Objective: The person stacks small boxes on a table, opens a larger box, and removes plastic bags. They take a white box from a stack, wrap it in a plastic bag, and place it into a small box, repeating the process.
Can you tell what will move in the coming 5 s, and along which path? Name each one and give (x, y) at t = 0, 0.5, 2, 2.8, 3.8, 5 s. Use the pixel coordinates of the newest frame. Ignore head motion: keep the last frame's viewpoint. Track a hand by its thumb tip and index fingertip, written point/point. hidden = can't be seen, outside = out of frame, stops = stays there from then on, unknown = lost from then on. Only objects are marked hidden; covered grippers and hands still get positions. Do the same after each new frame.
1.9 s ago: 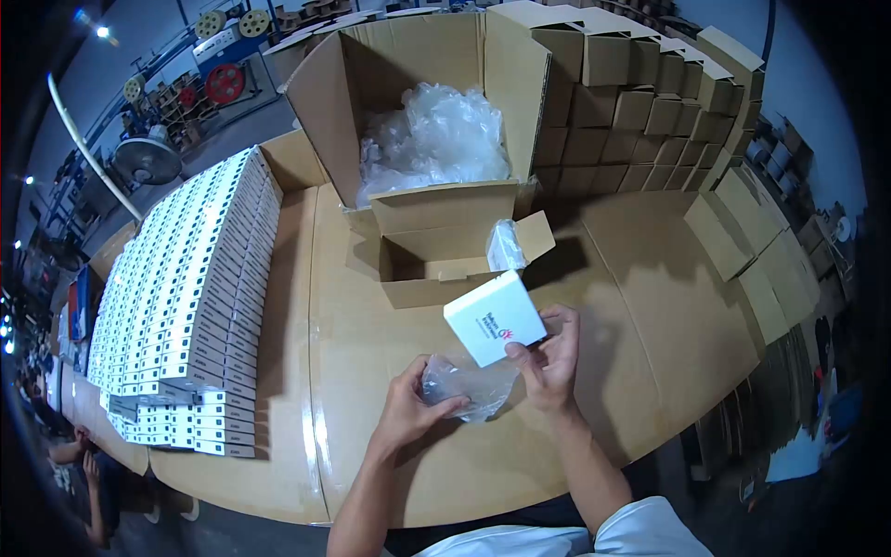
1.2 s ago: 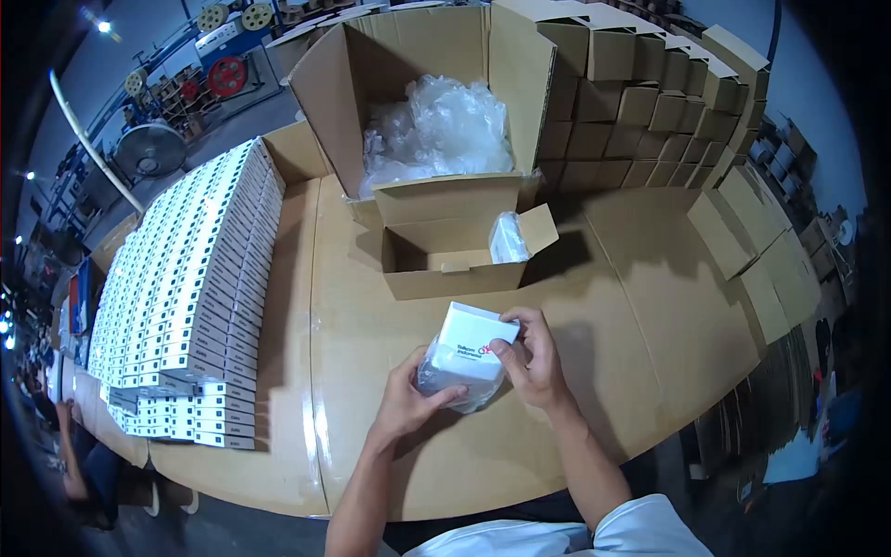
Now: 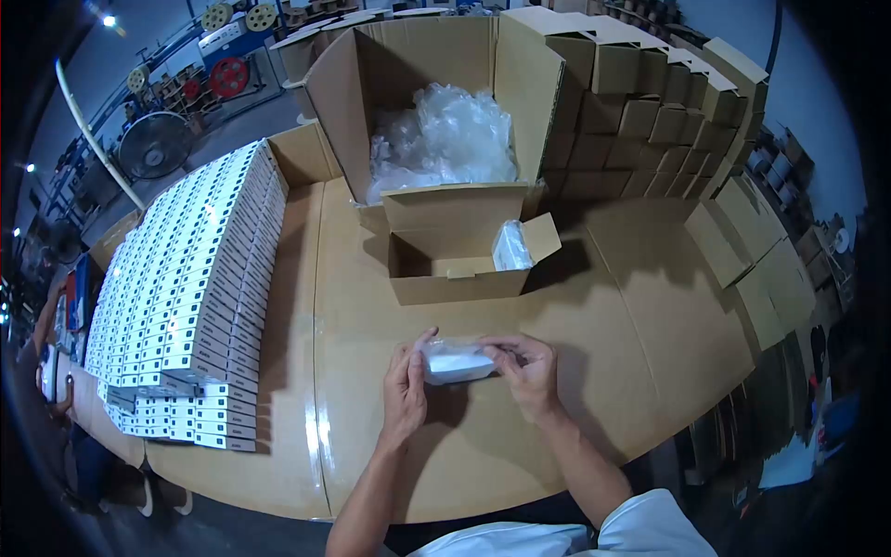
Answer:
small white box with red logo: (457, 363) (460, 372) (471, 368) (512, 235) (503, 246) (498, 248)
clear plastic bag: (457, 361) (460, 371) (471, 368) (512, 232) (502, 245) (498, 246)
small white box with red logo: hidden hidden hidden (204, 380) (176, 376) (436, 364)
left hand: (416, 351)/(433, 333) (451, 376)/(449, 361) (454, 371)/(453, 355) (221, 378)/(194, 359) (183, 373)/(168, 371) (456, 157)/(439, 161)
right hand: (486, 352)/(485, 339) (475, 375)/(466, 360) (484, 372)/(478, 348) (528, 267)/(538, 246) (516, 259)/(522, 253) (448, 362)/(452, 338)

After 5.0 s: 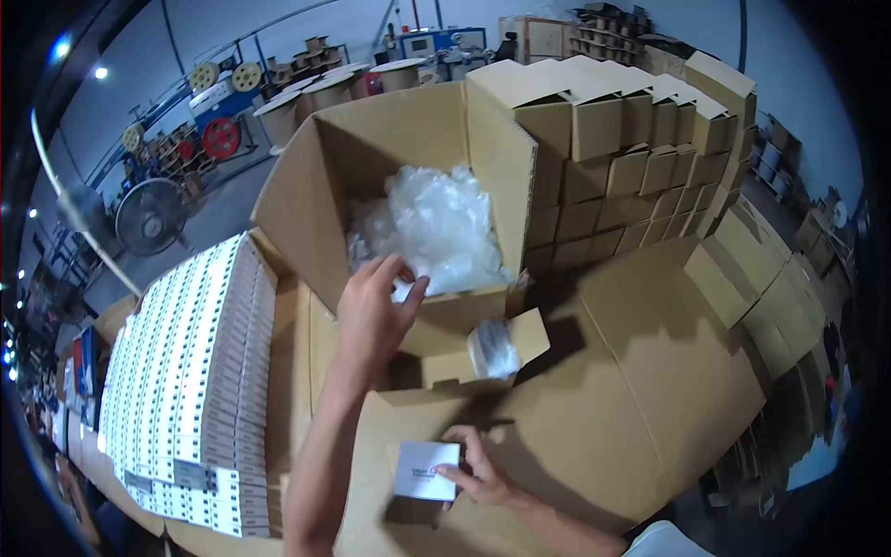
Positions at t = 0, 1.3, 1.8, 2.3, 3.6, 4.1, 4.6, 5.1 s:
small white box with red logo: (427, 471) (441, 446) (451, 442) (446, 440) (445, 444) (476, 429) (458, 437) (462, 436)
clear plastic bag: (405, 288) (437, 479) (428, 468) (439, 470) (424, 467) (446, 478) (441, 475) (436, 476)
left hand: (423, 280)/(407, 285) (438, 486)/(416, 473) (376, 460)/(377, 447) (424, 478)/(422, 465) (422, 479)/(415, 461) (447, 487)/(436, 468) (442, 481)/(432, 464) (441, 481)/(429, 464)
right hand: (439, 470)/(442, 445) (450, 472)/(454, 456) (459, 460)/(472, 460) (452, 463)/(457, 453) (448, 467)/(454, 458) (491, 449)/(523, 405) (477, 457)/(498, 423) (481, 457)/(505, 425)

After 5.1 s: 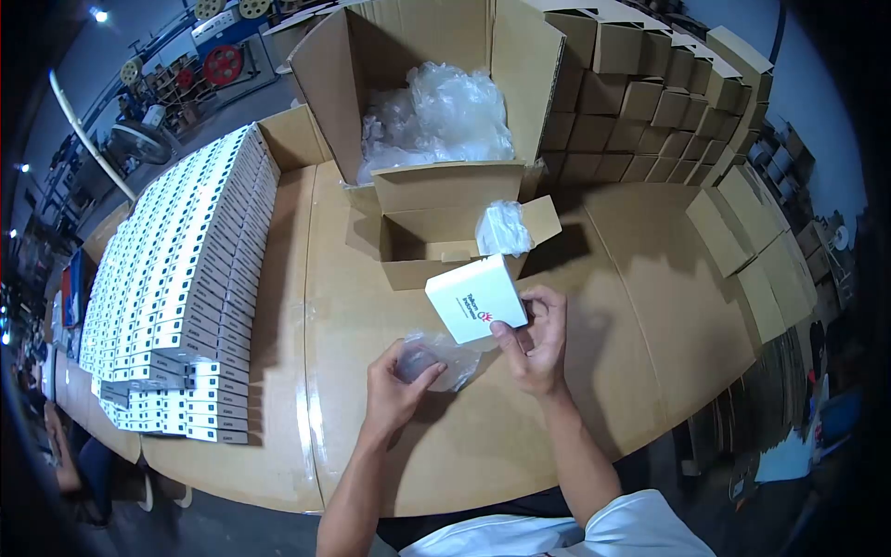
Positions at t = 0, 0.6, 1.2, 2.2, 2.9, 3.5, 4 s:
small white box with red logo: (476, 299) (474, 312) (475, 329) (458, 341) (437, 345) (443, 358) (441, 353)
clear plastic bag: (437, 361) (437, 362) (445, 365) (451, 384) (440, 376) (443, 354) (438, 351)
left hand: (443, 367)/(430, 347) (442, 366)/(431, 349) (449, 372)/(436, 352) (428, 354)/(416, 337) (396, 339)/(399, 337) (390, 341)/(392, 338) (421, 351)/(412, 331)
right hand: (494, 327)/(522, 291) (497, 328)/(516, 299) (502, 338)/(510, 306) (471, 341)/(478, 309) (462, 352)/(459, 314) (461, 341)/(460, 314) (462, 352)/(454, 337)

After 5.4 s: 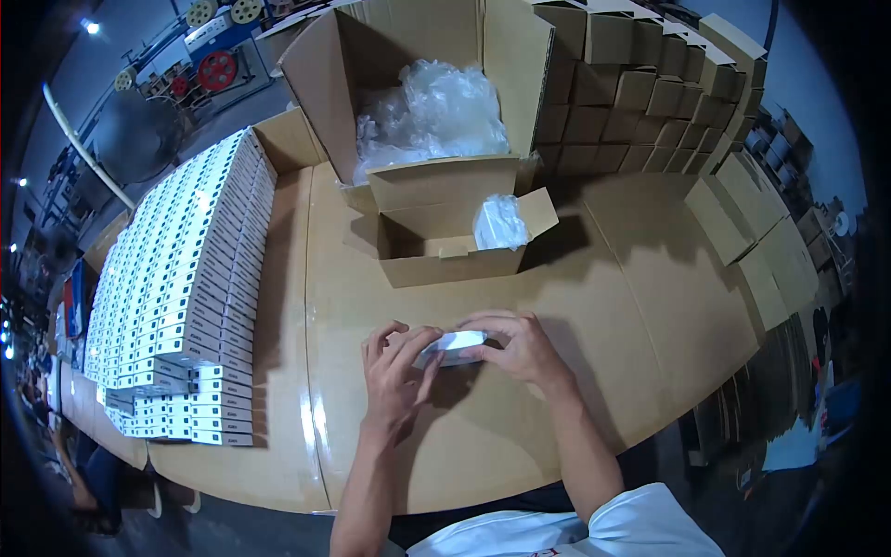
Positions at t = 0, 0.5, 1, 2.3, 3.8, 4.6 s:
small white box with red logo: (454, 348) (449, 300) (488, 210) (474, 225) stops
clear plastic bag: (452, 348) (446, 297) (487, 205) (472, 224) stops
small white box with red logo: hidden hidden (174, 389) (345, 378) (457, 314) (446, 331)
clear plastic bag: hidden hidden hidden hidden (418, 104) (436, 353)
left hand: (435, 354)/(433, 336) (405, 348)/(367, 305) (178, 391)/(150, 368) (349, 408)/(316, 384) (430, 69)/(414, 73) (400, 353)/(393, 330)
right hand: (466, 353)/(464, 328) (488, 316)/(489, 296) (499, 231)/(507, 215) (373, 391)/(376, 352) (488, 338)/(472, 333) (476, 327)/(467, 339)

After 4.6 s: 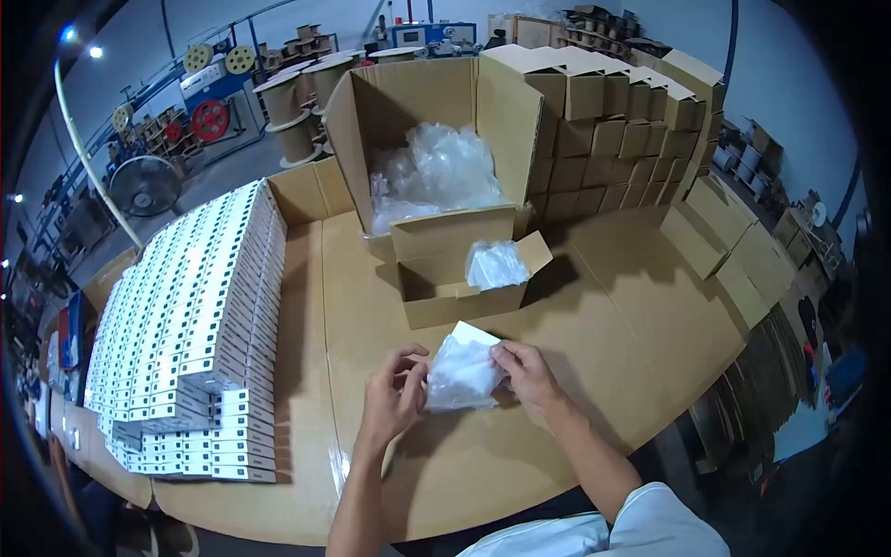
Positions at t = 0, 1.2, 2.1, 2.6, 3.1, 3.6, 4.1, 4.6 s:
small white box with red logo: (471, 354) (489, 337) (531, 300) (505, 324) (513, 339) (518, 345) (520, 352) (500, 349)
clear plastic bag: (461, 376) (483, 381) (490, 386) (492, 388) (484, 392) (487, 399) stops
left hand: (431, 378)/(424, 357) (450, 369)/(454, 368) (483, 389)/(478, 374) (485, 391)/(478, 379) (461, 376)/(464, 386) (475, 383)/(471, 375) (466, 378)/(466, 380) (477, 384)/(465, 371)
right hand: (493, 352)/(485, 364) (497, 366)/(499, 359) (543, 332)/(537, 317) (519, 354)/(513, 340) (533, 353)/(525, 347) (536, 359)/(522, 348) (535, 360)/(516, 341) (511, 356)/(512, 321)

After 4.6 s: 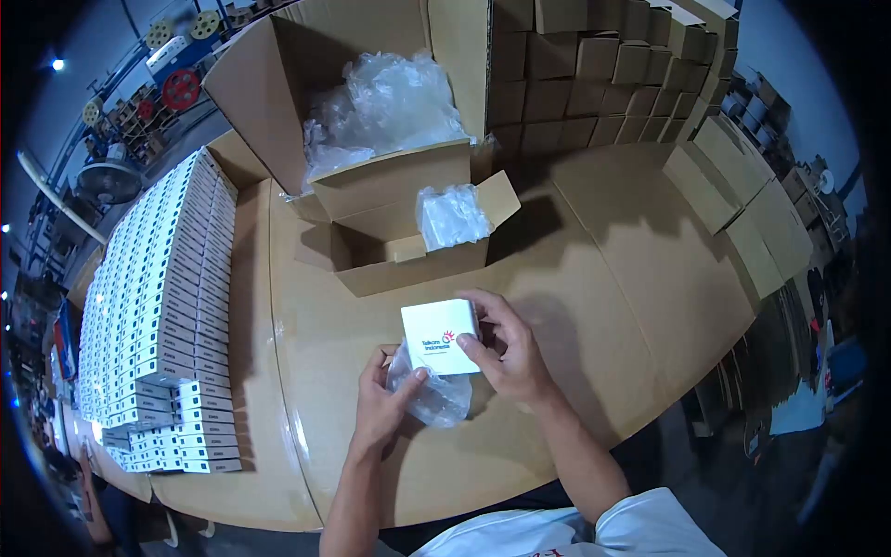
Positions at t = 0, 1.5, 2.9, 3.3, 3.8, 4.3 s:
small white box with red logo: (441, 337) (393, 346) (407, 370) (405, 367) (413, 352) (412, 363)
clear plastic bag: (433, 390) (430, 395) (430, 410) (422, 404) (414, 375) (412, 361)
left hand: (423, 371)/(411, 354) (376, 357)/(359, 324) (381, 361)/(381, 339) (372, 357)/(367, 330) (373, 356)/(375, 348) (369, 353)/(370, 347)
right hand: (459, 342)/(461, 295) (443, 351)/(444, 355) (445, 354)/(447, 349) (433, 376)/(425, 325) (437, 360)/(431, 324) (444, 342)/(440, 316)

